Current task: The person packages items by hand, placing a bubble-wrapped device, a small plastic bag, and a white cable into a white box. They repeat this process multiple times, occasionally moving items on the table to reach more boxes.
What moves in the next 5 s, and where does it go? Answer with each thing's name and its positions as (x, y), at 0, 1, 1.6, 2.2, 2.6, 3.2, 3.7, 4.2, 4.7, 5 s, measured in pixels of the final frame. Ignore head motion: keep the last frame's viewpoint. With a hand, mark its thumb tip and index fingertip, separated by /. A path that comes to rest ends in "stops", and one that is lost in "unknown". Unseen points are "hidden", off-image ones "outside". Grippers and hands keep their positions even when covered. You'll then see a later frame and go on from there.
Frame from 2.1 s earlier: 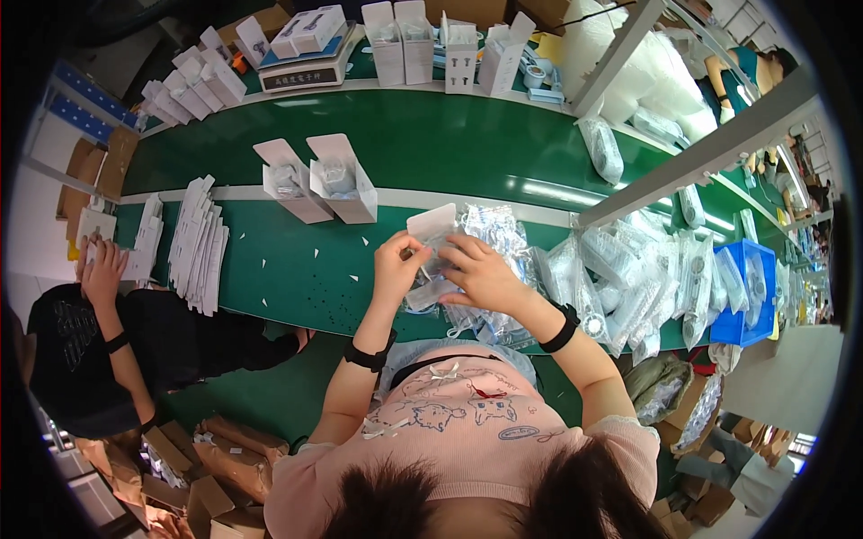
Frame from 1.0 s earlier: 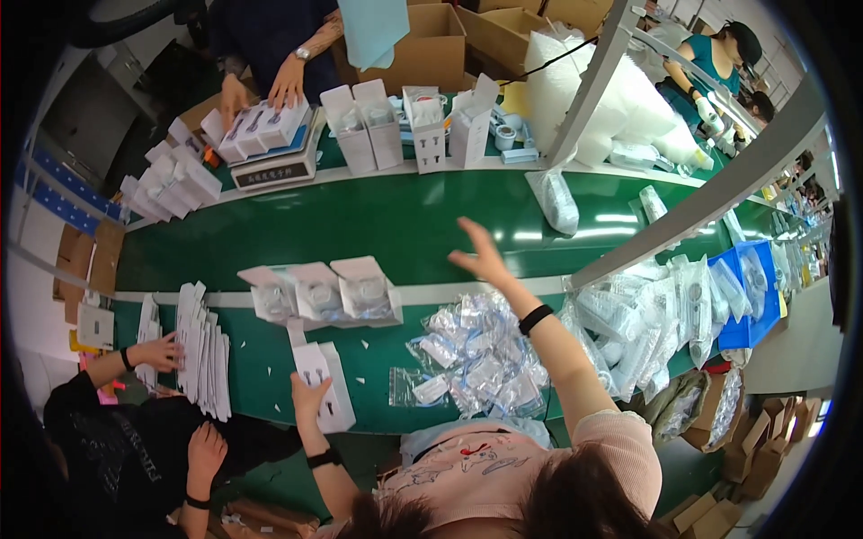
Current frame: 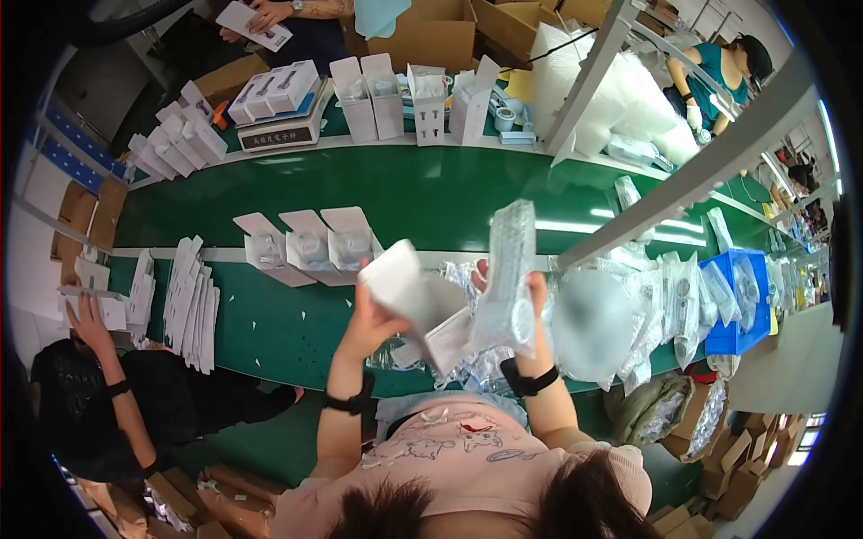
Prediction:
white cardboard box: (425, 313) (459, 332) (473, 314) (445, 313) (432, 316) (430, 314) (450, 303) (609, 151) (571, 160) (571, 160)
white cardboard box: hidden hidden hidden (287, 347) (287, 347) (287, 347) (287, 347) (287, 347) (288, 360) (297, 367)
bubble-wrapped device: (506, 279) (511, 264) (512, 283) (456, 331) (435, 326) hidden hidden hidden hidden hidden
bubble-wrapped device: (630, 202) (630, 202) (630, 202) (630, 202) (630, 202) (630, 202) (630, 202) (630, 202) (630, 202) (488, 189)
small plastic bag with white cable: hidden hidden hidden (479, 285) (470, 280) (435, 319) (449, 312) hidden hidden hidden
left hand: (410, 328)/(389, 270) (469, 328)/(445, 304) (475, 339)/(460, 320) (445, 346)/(417, 311) (438, 335)/(425, 324) (424, 313)/(419, 312) (431, 297)/(426, 297) (332, 350)/(314, 343) (287, 351)/(268, 327) (305, 374)/(278, 328)
right hand: (524, 273)/(499, 250) (505, 251)/(559, 234) (494, 288)/(525, 257) (488, 266)/(490, 249) (497, 276)/(487, 266) (452, 336)/(442, 330) (461, 337)/(465, 283) (600, 165)/(632, 183) (523, 183)/(545, 165) (498, 209)/(506, 173)

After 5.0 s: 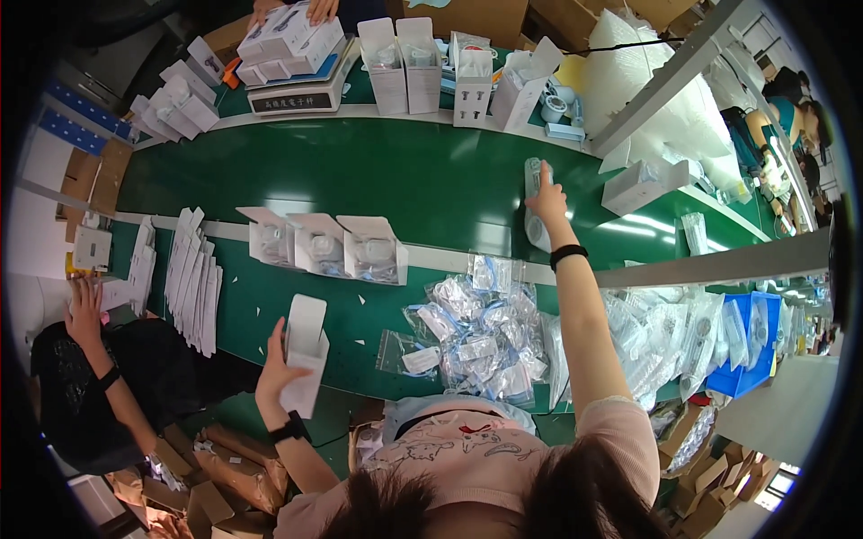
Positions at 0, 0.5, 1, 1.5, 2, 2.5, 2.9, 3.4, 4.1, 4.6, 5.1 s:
white cardboard box: (303, 361) (445, 353) (453, 333) (421, 331) (439, 331) (437, 321) (430, 315) (545, 339) (681, 209) (668, 206) (668, 206)
white cardboard box: hidden hidden (301, 320) (301, 320) (301, 320) (301, 320) (301, 320) (301, 320) (299, 331) (343, 372) (456, 307)
bubble-wrapped device: (539, 205) (526, 333) (479, 324) (429, 341) (446, 354) hidden hidden hidden hidden hidden hidden
bubble-wrapped device: hidden hidden (698, 330) (698, 330) (698, 330) (698, 330) (698, 330) (698, 330) (698, 330) (698, 330) (590, 211)
small plastic bag with white cable: hidden hidden hidden (484, 268) (521, 294) (444, 325) (431, 316) (535, 341) hidden hidden hidden
left hand: (311, 369)/(284, 318) (450, 377)/(423, 323) (452, 353)/(435, 322) (434, 351)/(401, 322) (437, 333)/(425, 331) (425, 312)/(414, 312) (417, 311)/(406, 312) (293, 322)/(272, 316) (291, 331)/(284, 321) (344, 396)/(337, 351) (443, 329)/(440, 286)
right hand: (533, 206)/(548, 169) (516, 291)/(559, 264) (464, 339)/(487, 301) (490, 269)/(495, 251) (512, 297)/(533, 265) (455, 334)/(456, 326) (448, 353)/(462, 309) (540, 384)/(554, 326) (670, 208)/(689, 216) (604, 321)/(603, 306) (576, 207)/(592, 178)

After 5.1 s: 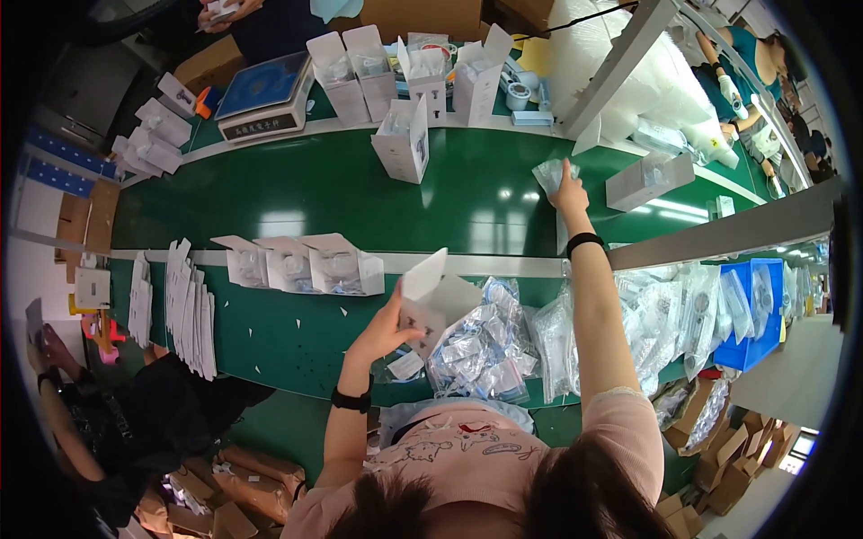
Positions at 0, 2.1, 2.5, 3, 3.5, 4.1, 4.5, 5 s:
white cardboard box: (437, 310) (406, 374) (431, 373) (553, 319) (583, 158) (492, 309) stops
white cardboard box: hidden hidden hidden hidden hidden hidden (259, 348) (267, 331)
left hand: (423, 333)/(415, 291) (401, 313)/(391, 317) (409, 317)/(402, 321) (416, 326)/(414, 316) (394, 354)/(389, 343) (406, 364)/(402, 350) (389, 352)/(385, 338) (258, 315)/(238, 306)
right hand: (555, 194)/(569, 162) (436, 346)/(425, 337) (442, 349)/(445, 296) (554, 254)/(576, 225) (586, 150)/(620, 162) (546, 295)/(560, 271) (556, 351)/(573, 319) (551, 357)/(570, 333)

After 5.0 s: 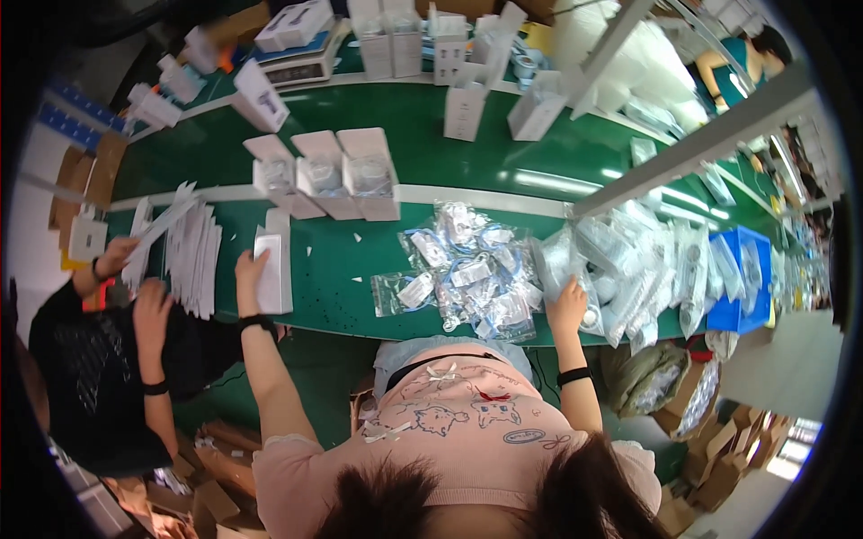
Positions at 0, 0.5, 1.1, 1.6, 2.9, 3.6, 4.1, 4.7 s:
white cardboard box: (272, 267) (330, 289) (472, 277) (469, 259) (459, 233) (510, 157) (609, 101) (573, 93)
bubble-wrapped device: (557, 267) (556, 263) (563, 238) (516, 228) hidden hidden hidden hidden
bubble-wrapped device: (645, 162) (645, 162) (645, 162) (645, 162) (645, 162) (645, 162) (645, 162) (515, 107)
small plastic bag with white cable: hidden hidden hidden hidden (457, 249) (496, 211) hidden hidden
left hand: (264, 252)/(244, 245) (330, 289)/(311, 251) (460, 293)/(452, 237) (460, 283)/(431, 236) (433, 238)/(424, 234) (444, 211)/(439, 205) (459, 263)/(460, 258) (306, 267)/(282, 237)
right hand: (555, 303)/(573, 278) (548, 305)/(563, 288) (591, 262)/(590, 231) (518, 204)/(522, 195) (473, 256)/(479, 241) (494, 230)/(524, 177) (607, 118)/(642, 133) (516, 137)/(537, 114)

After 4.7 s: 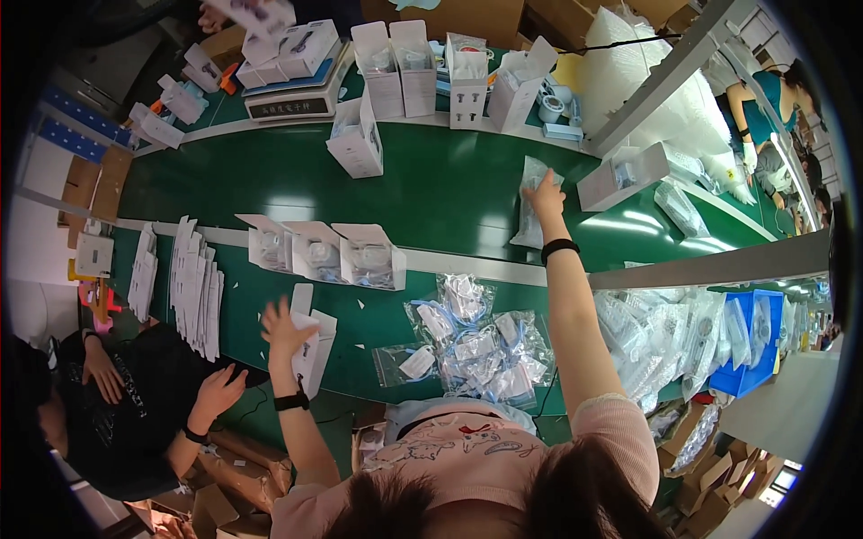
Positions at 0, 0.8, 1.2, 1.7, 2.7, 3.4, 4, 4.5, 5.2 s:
white cardboard box: (311, 348) (340, 369) (408, 354) (423, 339) (445, 342) (446, 345) (449, 338) (460, 336) (422, 255)
bubble-wrapped device: (535, 203) (502, 255) (481, 344) (449, 403) (447, 389) hidden hidden hidden hidden
small plastic bag with white cable: hidden hidden hidden hidden (529, 371) (489, 379) (452, 362) (463, 350) (425, 265)
left hand: (307, 325)/(281, 294) (348, 379)/(318, 344) (412, 375)/(386, 344) (438, 358)/(401, 343) (444, 351)/(440, 333) (438, 336)/(437, 330) (433, 324)/(427, 319) (441, 325)/(436, 314) (436, 337)/(433, 327)
right hand: (532, 187)/(556, 162) (496, 205)/(519, 182) (508, 227)/(505, 207) (449, 333)/(460, 304) (530, 323)/(532, 311) (498, 351)/(500, 335) (451, 379)/(439, 359) (461, 356)/(469, 304) (428, 281)/(433, 225)

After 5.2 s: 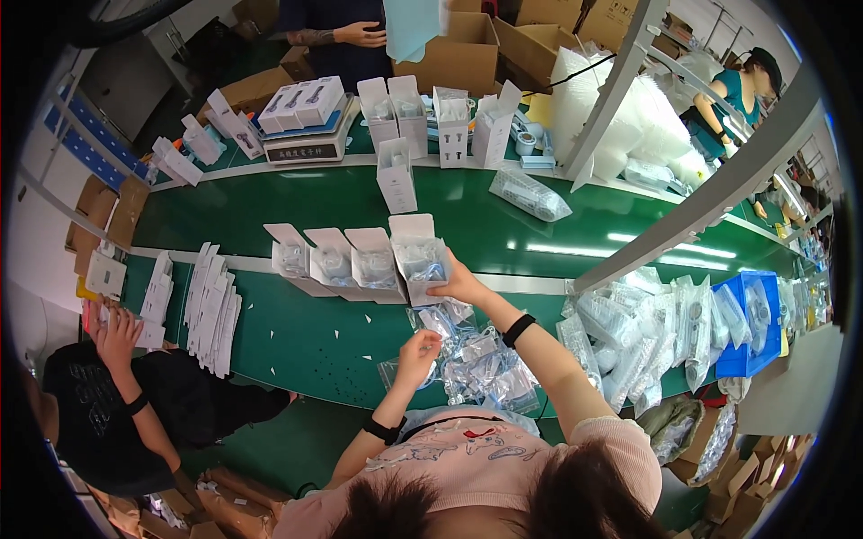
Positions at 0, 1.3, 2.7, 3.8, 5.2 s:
white cardboard box: hidden (285, 339) (300, 345) (469, 332) (458, 346)
bubble-wrapped device: (530, 195) (530, 195) (502, 258) (474, 342) hidden
left hand: (438, 346)/(435, 337) (462, 370)/(463, 345) (304, 337)/(285, 304) (468, 367)/(441, 334) (450, 336)/(441, 337)
right hand: (429, 292)/(431, 244) (468, 281)/(457, 239) (495, 253)/(492, 219) (502, 321)/(503, 297) (481, 371)/(488, 332)

